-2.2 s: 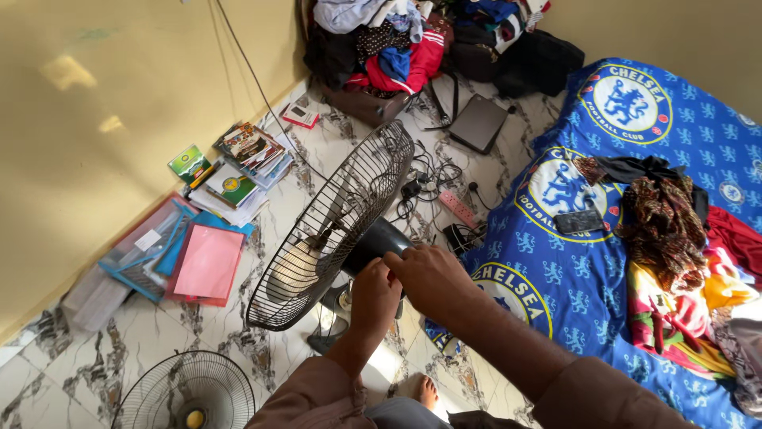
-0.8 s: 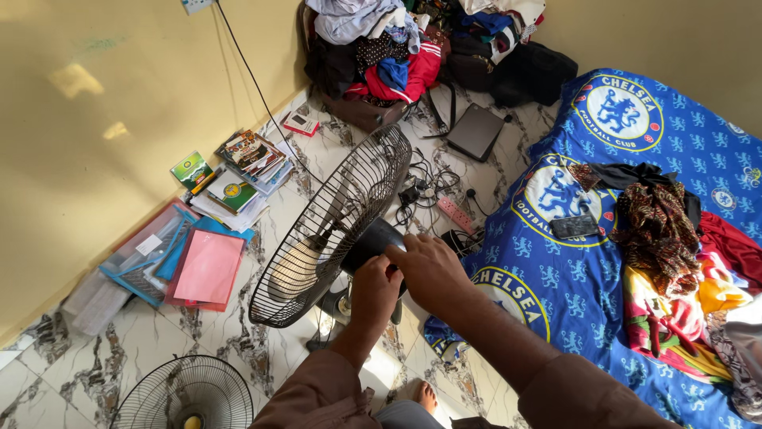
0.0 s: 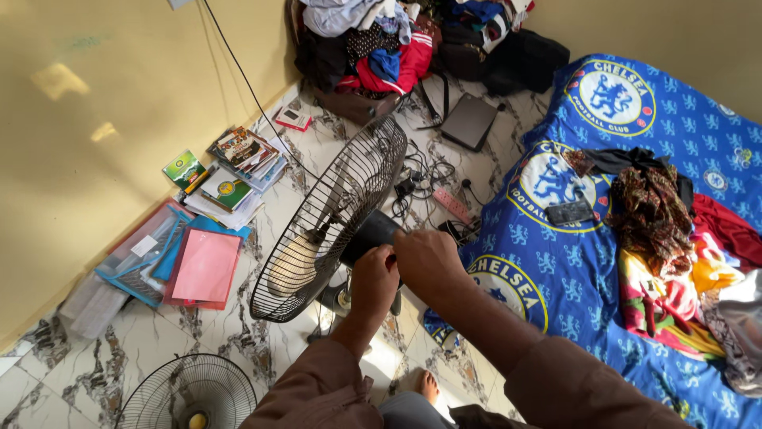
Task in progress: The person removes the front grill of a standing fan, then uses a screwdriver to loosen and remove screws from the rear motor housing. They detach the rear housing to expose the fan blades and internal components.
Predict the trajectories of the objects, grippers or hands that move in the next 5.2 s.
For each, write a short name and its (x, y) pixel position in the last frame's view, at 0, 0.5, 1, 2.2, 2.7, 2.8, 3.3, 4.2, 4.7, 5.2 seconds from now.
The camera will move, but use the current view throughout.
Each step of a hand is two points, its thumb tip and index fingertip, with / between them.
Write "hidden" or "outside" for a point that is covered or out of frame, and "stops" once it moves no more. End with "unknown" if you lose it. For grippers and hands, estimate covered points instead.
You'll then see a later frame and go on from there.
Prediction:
black plastic motor housing cover: (373, 237) (370, 238) (368, 235) (446, 226) stops
clear-handled screwdriver: hidden hidden hidden (326, 370) outside outside (230, 395) (247, 399) (242, 388) (250, 415)
small black fan knob: hidden hidden hidden (291, 422) (237, 427) (231, 427) outside (229, 422) (222, 421) (222, 421)
left hand: (396, 257)/(396, 251) (396, 259)/(395, 253) (393, 256)/(390, 251) (313, 392)/(293, 390) outside outside (220, 425)/outside (236, 427)/(232, 427) (246, 420)/(233, 424) (298, 428)/(292, 425)
right hand: (403, 256)/(400, 243) (404, 260)/(403, 251) (404, 262)/(397, 254) (303, 393)/(325, 375) outside outside (233, 399)/(231, 395) (249, 402)/(245, 397) (243, 389)/(239, 387) (248, 415)/(248, 410)

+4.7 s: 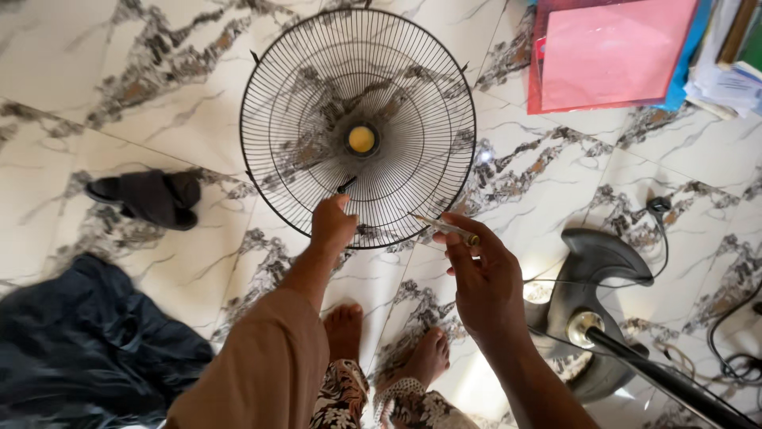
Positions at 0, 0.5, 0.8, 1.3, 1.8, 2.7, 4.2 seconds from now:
clear-handled screwdriver: (448, 229) outside hidden hidden hidden hidden hidden
left hand: (353, 218)/(345, 200) (377, 364)/(375, 335) outside/(476, 426) unknown
right hand: (451, 235)/(444, 219) outside unknown

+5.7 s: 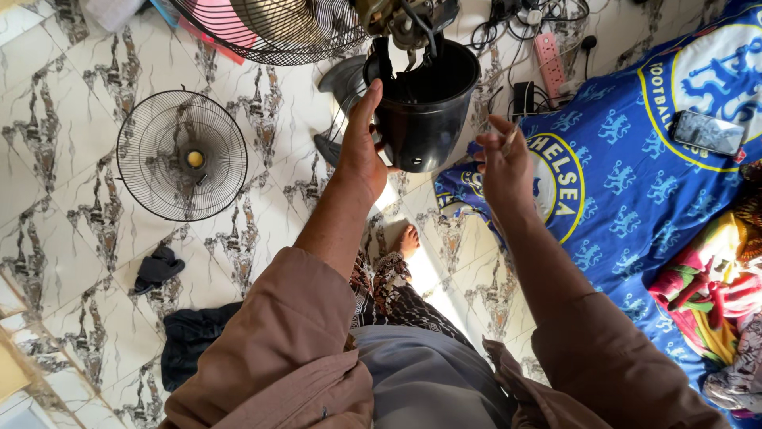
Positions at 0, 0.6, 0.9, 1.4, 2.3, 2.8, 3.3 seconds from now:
black plastic motor housing cover: (420, 107) (413, 116) (414, 119) (407, 119) (411, 109) (408, 109) (405, 116)
clear-handled screwdriver: (510, 138) (496, 118) (485, 106) (464, 96) (457, 96) (448, 109) (490, 163)
left hand: (376, 87)/(373, 90) (373, 117)/(364, 98) (373, 119)/(361, 98) (372, 118)/(360, 91) (379, 109)/(362, 85) (384, 126)/(366, 92) (367, 126)/(366, 89)
right hand: (492, 134)/(491, 119) (467, 117)/(468, 117) (455, 111)/(469, 109) (448, 108)/(444, 113) (442, 118)/(443, 105) (432, 125)/(438, 115) (475, 171)/(474, 163)

